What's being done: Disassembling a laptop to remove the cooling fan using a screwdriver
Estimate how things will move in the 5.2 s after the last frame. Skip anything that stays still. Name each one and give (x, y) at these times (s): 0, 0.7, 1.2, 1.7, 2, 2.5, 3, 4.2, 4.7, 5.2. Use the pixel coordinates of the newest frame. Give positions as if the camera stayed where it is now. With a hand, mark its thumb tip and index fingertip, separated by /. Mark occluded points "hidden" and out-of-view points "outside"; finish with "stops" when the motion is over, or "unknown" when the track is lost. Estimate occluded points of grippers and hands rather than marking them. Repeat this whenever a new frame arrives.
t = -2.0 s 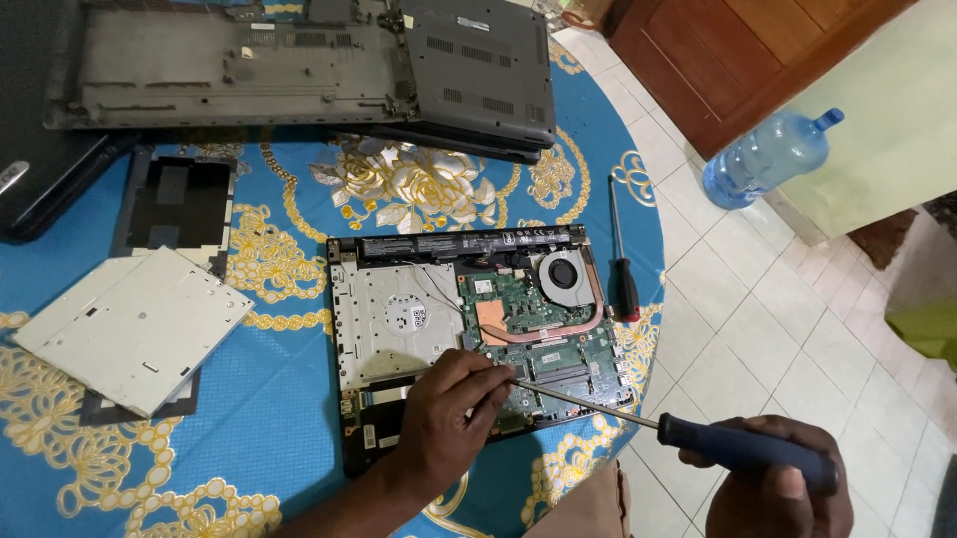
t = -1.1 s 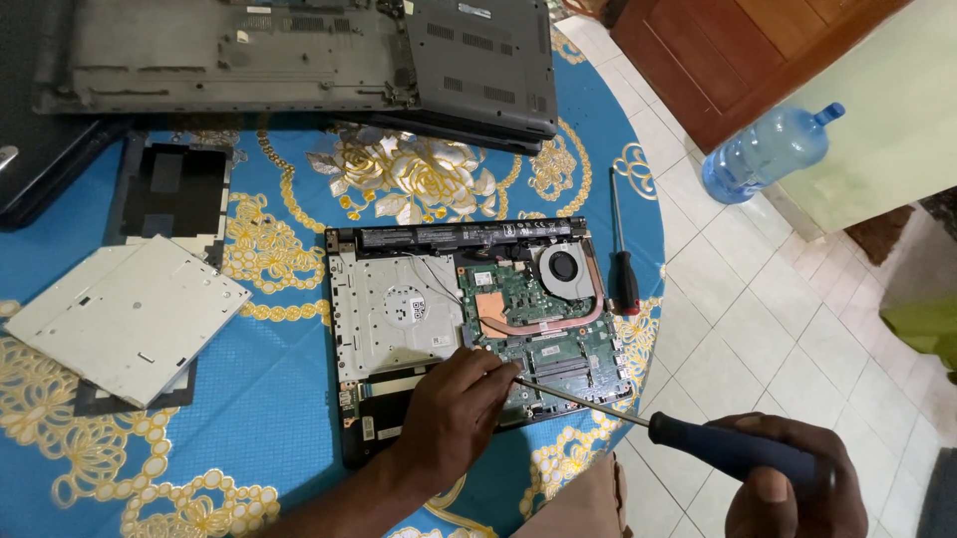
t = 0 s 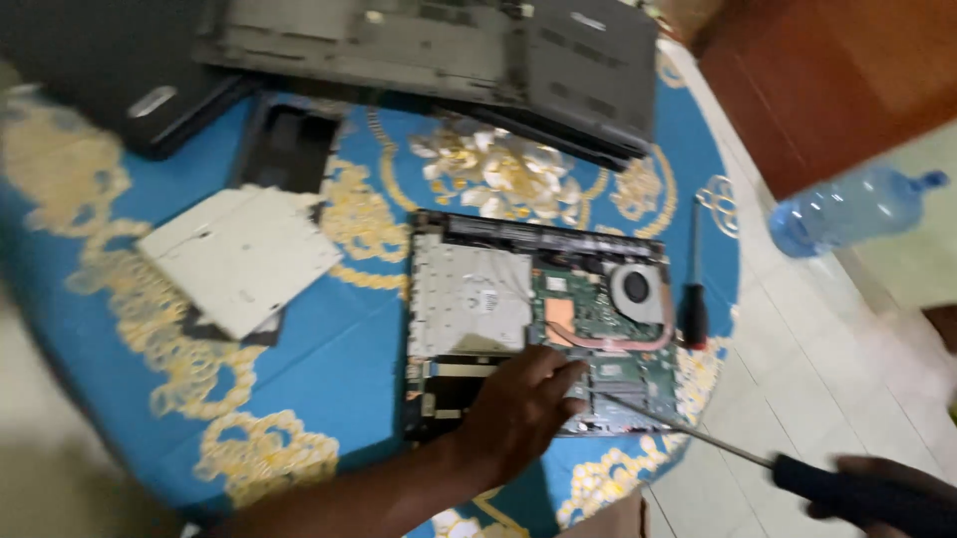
blue-handled screwdriver: (792, 475) (595, 364) (575, 344) (515, 336) (514, 339) (503, 339) (517, 340) stops
left hand: (578, 406)/(582, 369) (577, 441)/(578, 427) (578, 438)/(583, 417) (576, 440)/(581, 424) (574, 443)/(576, 429) stops
right hand: (889, 491)/(838, 458) (669, 384)/(658, 334) (676, 294)/(623, 308) (576, 349)/(582, 272) (579, 350)/(585, 280) (559, 349)/(569, 283) (584, 362)/(581, 288) (570, 346)/(574, 279) (571, 345)/(582, 279) (576, 350)/(582, 279)

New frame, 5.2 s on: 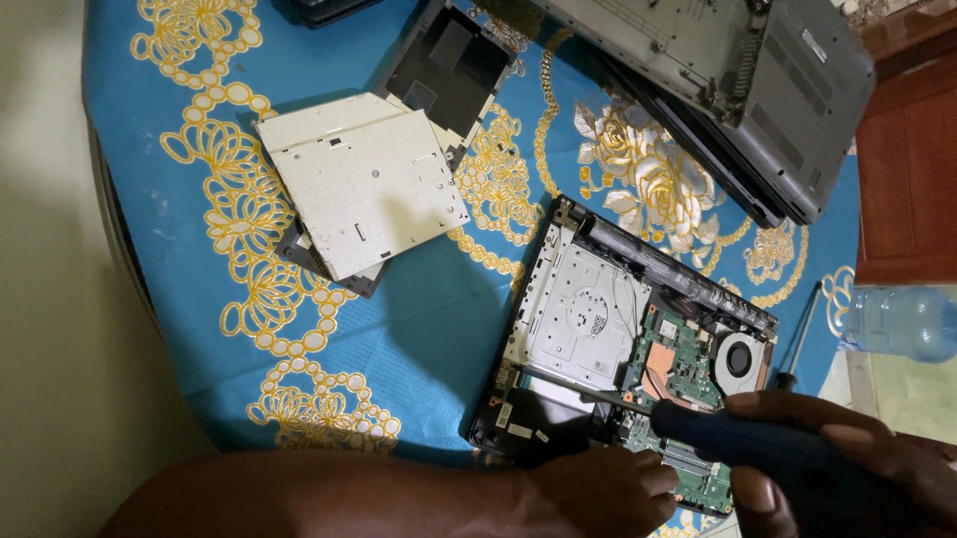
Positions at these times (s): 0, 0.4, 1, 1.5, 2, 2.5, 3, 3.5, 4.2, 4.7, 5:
right hand: (750, 470)/(822, 413) (744, 462)/(811, 408) (744, 462)/(825, 407) (744, 462)/(815, 408) (743, 466)/(818, 406) (746, 460)/(813, 410) (744, 463)/(818, 410) (748, 467)/(825, 414) (743, 461)/(801, 408) (726, 463)/(803, 405) (813, 414)/(729, 415)

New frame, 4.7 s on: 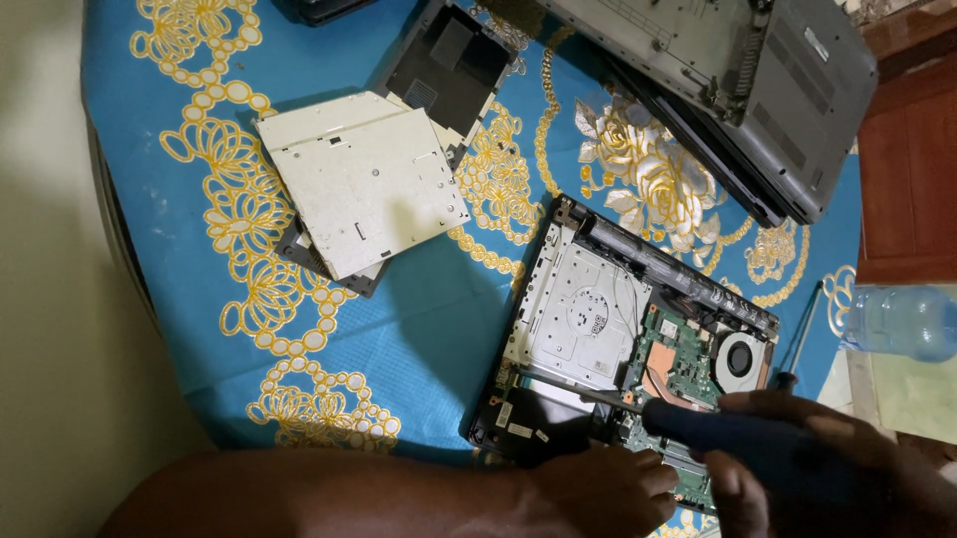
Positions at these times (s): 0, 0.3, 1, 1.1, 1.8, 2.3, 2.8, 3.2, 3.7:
blue-handled screwdriver: (667, 421) (661, 425) (652, 426) (652, 425) (653, 419) (648, 422) (649, 413) (652, 405) (645, 411)
left hand: (639, 526)/(639, 510) (645, 520)/(644, 506) (650, 519)/(645, 508) (651, 518)/(641, 508) (651, 519)/(646, 508) (654, 516)/(640, 510) (641, 519)/(639, 508) (645, 524)/(652, 510) outside/(703, 513)
right hand: (726, 463)/(804, 406) (814, 415)/(729, 416) (866, 457)/(955, 397) unknown

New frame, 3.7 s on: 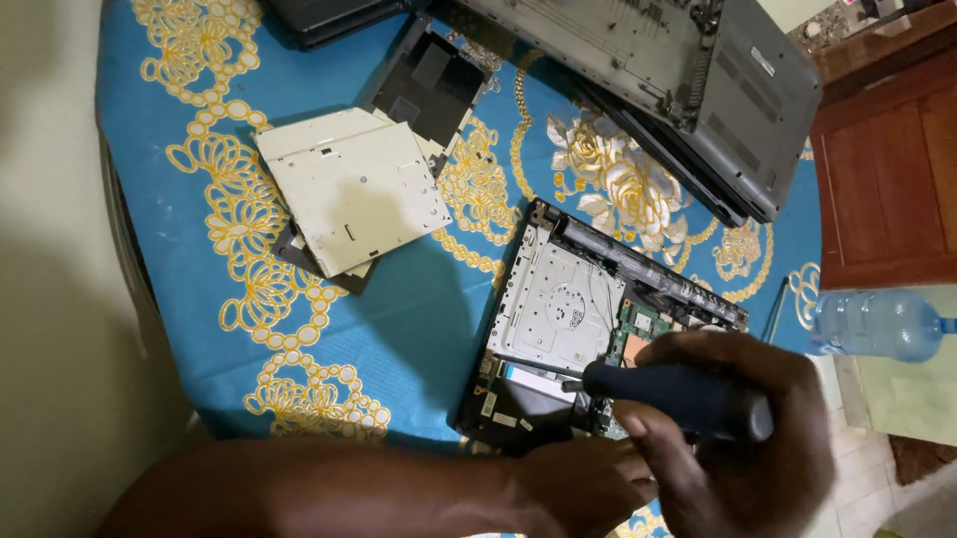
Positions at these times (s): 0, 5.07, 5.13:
right hand: (618, 414)/(705, 347) (541, 380)/(547, 364) (543, 389)/(554, 359)

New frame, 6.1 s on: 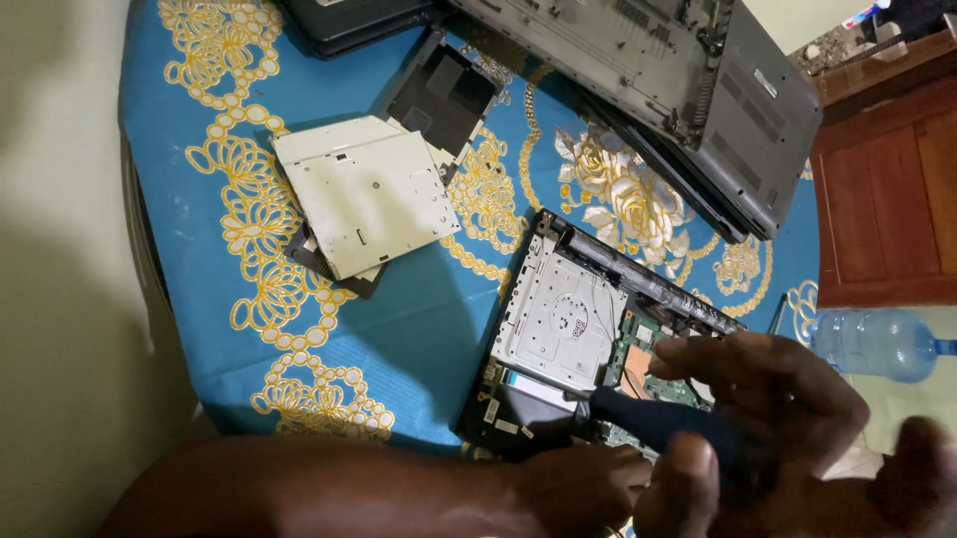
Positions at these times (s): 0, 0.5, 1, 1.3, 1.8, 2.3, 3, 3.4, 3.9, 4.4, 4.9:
blue-handled screwdriver: (613, 408) (582, 386) (595, 401) (588, 390) (593, 395) outside outside outside outside outside outside
left hand: (665, 513)/(682, 519) (604, 513)/(634, 501) (617, 518)/(631, 510) (608, 523)/(619, 521) (605, 528)/(631, 525) (626, 530)/(666, 528) outside/(694, 533) (655, 532)/(701, 535) outside/(704, 524) outside/(701, 529) outside/(725, 536)
right hand: (699, 440)/(927, 436) (613, 426)/(618, 436) (617, 457)/(626, 411) (609, 434)/(627, 385) (597, 454)/(625, 390) outside outside outside outside outside outside

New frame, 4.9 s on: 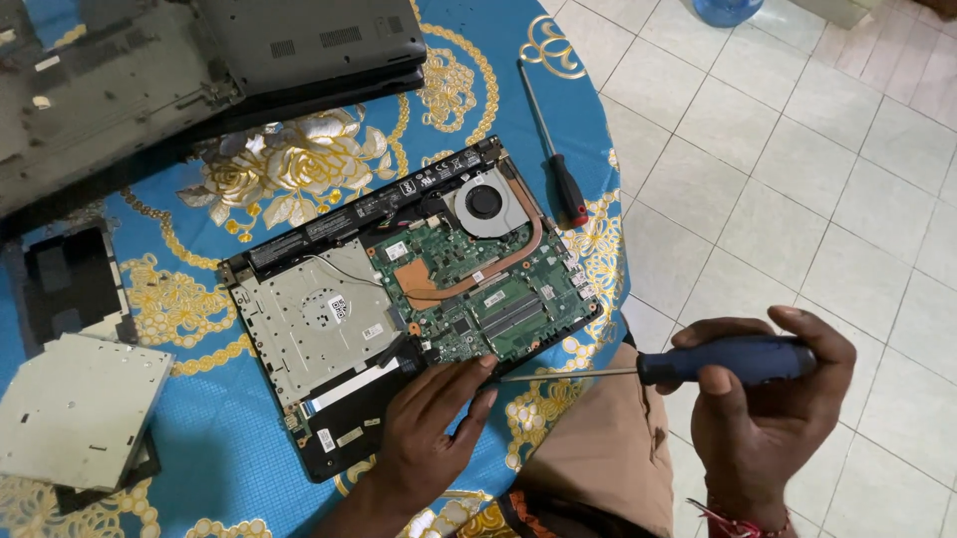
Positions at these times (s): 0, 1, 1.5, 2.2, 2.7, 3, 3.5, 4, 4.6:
blue-handled screwdriver: (655, 368) (692, 354) (657, 307) (636, 292) (620, 275) (579, 270) (543, 265) stops
left hand: (492, 394)/(487, 357) (501, 404)/(507, 354) (406, 332)/(400, 282) (412, 330)/(409, 291) (402, 322)/(411, 290) (392, 316)/(405, 288) (389, 326)/(392, 292) (392, 327)/(395, 293) (391, 320)/(380, 290)
right hand: (707, 370)/(786, 316) (746, 337)/(788, 292) (722, 284)/(728, 251) (692, 259)/(690, 228) (672, 237)/(672, 208) (632, 230)/(638, 194) (588, 229)/(596, 197) (578, 231)/(591, 196) (577, 229)/(587, 194)

